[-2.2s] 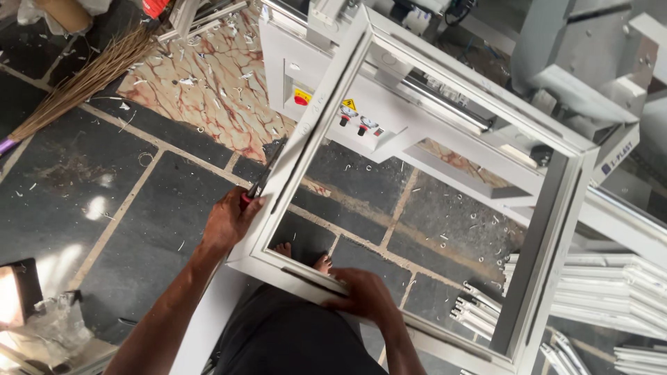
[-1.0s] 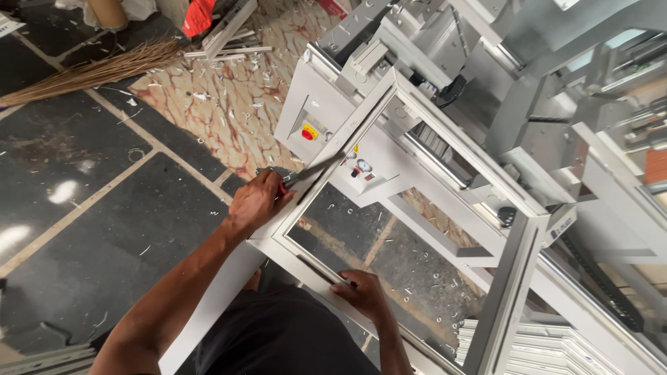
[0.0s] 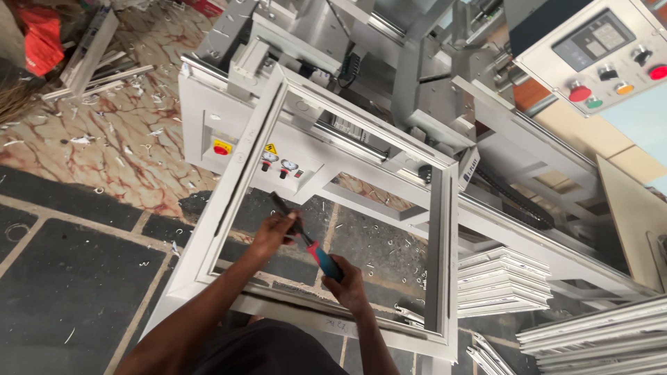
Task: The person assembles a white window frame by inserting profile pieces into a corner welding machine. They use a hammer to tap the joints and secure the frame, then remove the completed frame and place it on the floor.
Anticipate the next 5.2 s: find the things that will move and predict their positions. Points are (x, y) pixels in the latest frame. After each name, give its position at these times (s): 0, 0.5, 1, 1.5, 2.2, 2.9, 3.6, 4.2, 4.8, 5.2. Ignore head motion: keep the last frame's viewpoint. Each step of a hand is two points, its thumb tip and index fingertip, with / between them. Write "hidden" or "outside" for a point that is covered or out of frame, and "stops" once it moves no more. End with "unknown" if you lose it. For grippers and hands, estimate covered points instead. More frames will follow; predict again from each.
left hand: (297, 209)/(303, 212) (269, 195)/(274, 189) (267, 198)/(275, 202) (262, 202)/(275, 202) (257, 204)/(265, 205) (255, 207)/(266, 214) (257, 209)/(281, 213) (258, 209)/(280, 215) (259, 208)/(281, 214) (258, 210)/(277, 224)
right hand: (324, 276)/(328, 259) (315, 277)/(317, 257) (323, 271)/(331, 258) (324, 268)/(329, 256) (319, 268)/(323, 257) (329, 261)/(328, 265) (327, 262)/(327, 266) stops

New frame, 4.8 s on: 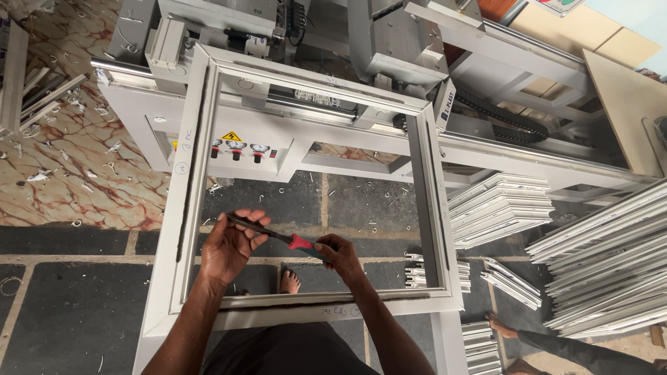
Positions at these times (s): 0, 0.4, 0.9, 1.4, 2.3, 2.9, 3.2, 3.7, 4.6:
left hand: (222, 214)/(248, 214) (222, 217)/(246, 225) (225, 215)/(248, 213) (221, 213)/(245, 218) (216, 210)/(247, 217) (230, 211)/(230, 195) (230, 213)/(228, 197) (236, 215)/(232, 198) (237, 214)/(229, 192)
right hand: (316, 244)/(317, 246) (313, 249)/(314, 248) (314, 250)/(311, 263) (309, 256)/(311, 264) (321, 261)/(312, 246) (308, 265)/(310, 246) (307, 264)/(309, 247) stops

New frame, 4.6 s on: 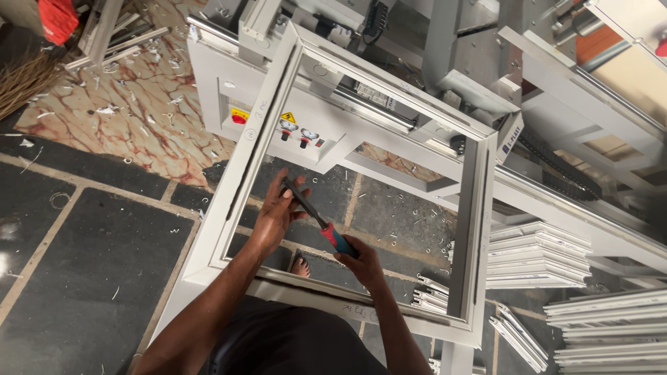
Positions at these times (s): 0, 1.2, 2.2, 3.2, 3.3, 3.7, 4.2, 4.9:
chisel with red and blue handle: (322, 223) (331, 233) (353, 210) (340, 83) stops
left hand: (288, 192)/(283, 169) (282, 184)/(293, 195) (312, 93)/(276, 56) (307, 82)/(276, 49) (306, 83)/(276, 50) (307, 85)/(276, 55) (313, 66)/(287, 48) (311, 68)/(288, 52)
right hand: (334, 254)/(339, 237) (365, 257)/(348, 245) (368, 246)/(369, 226) (352, 114)/(354, 99) (353, 114)/(355, 99) (353, 113)/(355, 98) (352, 114)/(352, 98) (349, 111)/(350, 95)

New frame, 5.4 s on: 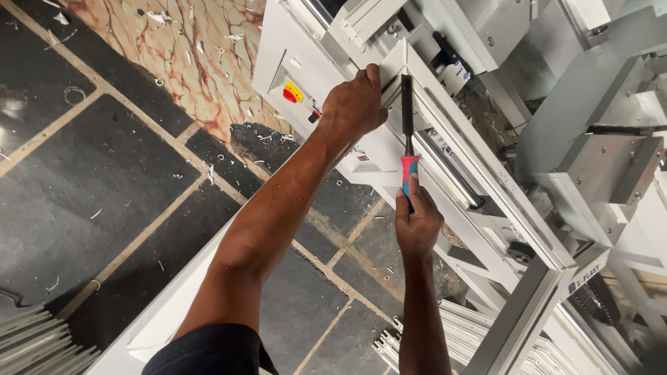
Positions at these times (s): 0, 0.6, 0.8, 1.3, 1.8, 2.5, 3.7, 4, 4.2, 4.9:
chisel with red and blue handle: (409, 148) (414, 144) (416, 157) (419, 148) (415, 141) (416, 143) (416, 119) (432, 42) (444, 89) (437, 101)
right hand: (404, 189)/(414, 171) (408, 188)/(420, 171) (411, 201)/(423, 185) (415, 192)/(426, 175) (410, 186)/(419, 168) (413, 187)/(423, 169) (411, 161)/(424, 140) (437, 85)/(449, 59) (447, 139)/(459, 113) (445, 147)/(452, 120)

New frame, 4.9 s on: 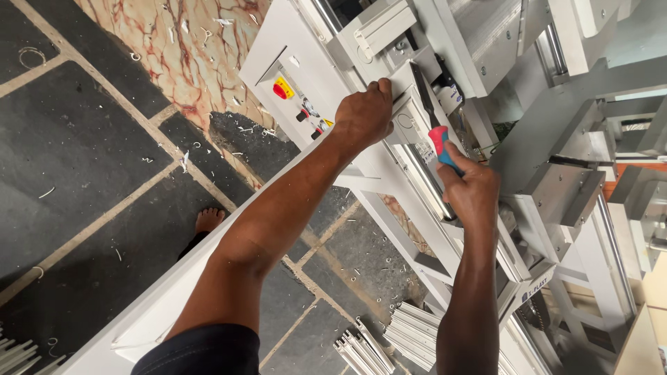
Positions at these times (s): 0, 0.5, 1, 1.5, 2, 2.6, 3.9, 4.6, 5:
chisel with red and blue handle: (435, 124) (468, 134) (371, 318) (472, 337) (467, 318) (423, 255) (396, 159) (395, 152) (376, 256)
white window frame: (350, 269) (352, 266) (360, 279) (347, 266) (358, 273) (377, 278) (380, 279) stops
left hand: (386, 123)/(377, 94) (390, 127)/(382, 76) (389, 107)/(398, 74) (374, 101)/(380, 80) (393, 69)/(388, 67) (406, 80)/(406, 74) (392, 108)/(397, 43) (380, 125)/(384, 60) (407, 89)/(414, 53)
right hand: (438, 168)/(446, 144) (449, 175)/(480, 157) (364, 353)/(375, 340) (445, 348)/(462, 353) (451, 329)/(467, 323) (401, 284)/(420, 275) (382, 201)/(398, 184) (385, 193)/(403, 178) (363, 295)/(380, 279)

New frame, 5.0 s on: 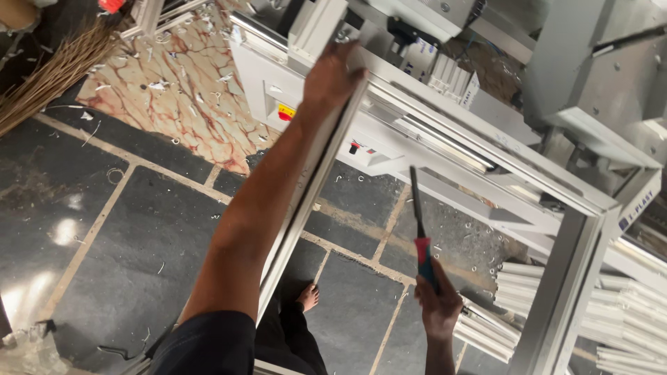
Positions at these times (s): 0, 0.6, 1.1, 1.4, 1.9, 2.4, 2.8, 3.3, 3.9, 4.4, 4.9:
chisel with red and blue handle: (421, 235) (560, 281) (559, 258) (557, 251) (551, 239) (625, 230) (572, 257) (560, 252) (567, 244) (567, 239) (572, 242)
white window frame: (422, 255) (404, 261) (399, 252) (390, 238) (378, 228) (371, 235) (386, 236) stops
left hand: (372, 68)/(362, 30) (428, 65)/(439, 55) (443, 147)/(451, 112) (444, 142)/(452, 111) (441, 125)/(455, 103) (439, 131)/(451, 112) (438, 132)/(449, 114) (438, 129)/(447, 112) (444, 130)/(455, 109) stops
right hand: (421, 278)/(434, 257) (526, 295)/(550, 293) (527, 277)/(553, 271) (526, 266)/(551, 262) (523, 247)/(550, 245) (611, 222)/(601, 226) (551, 265)/(583, 259) (530, 268)/(554, 262) (534, 255)/(558, 247) (537, 246)/(565, 242) (544, 250)/(550, 244)

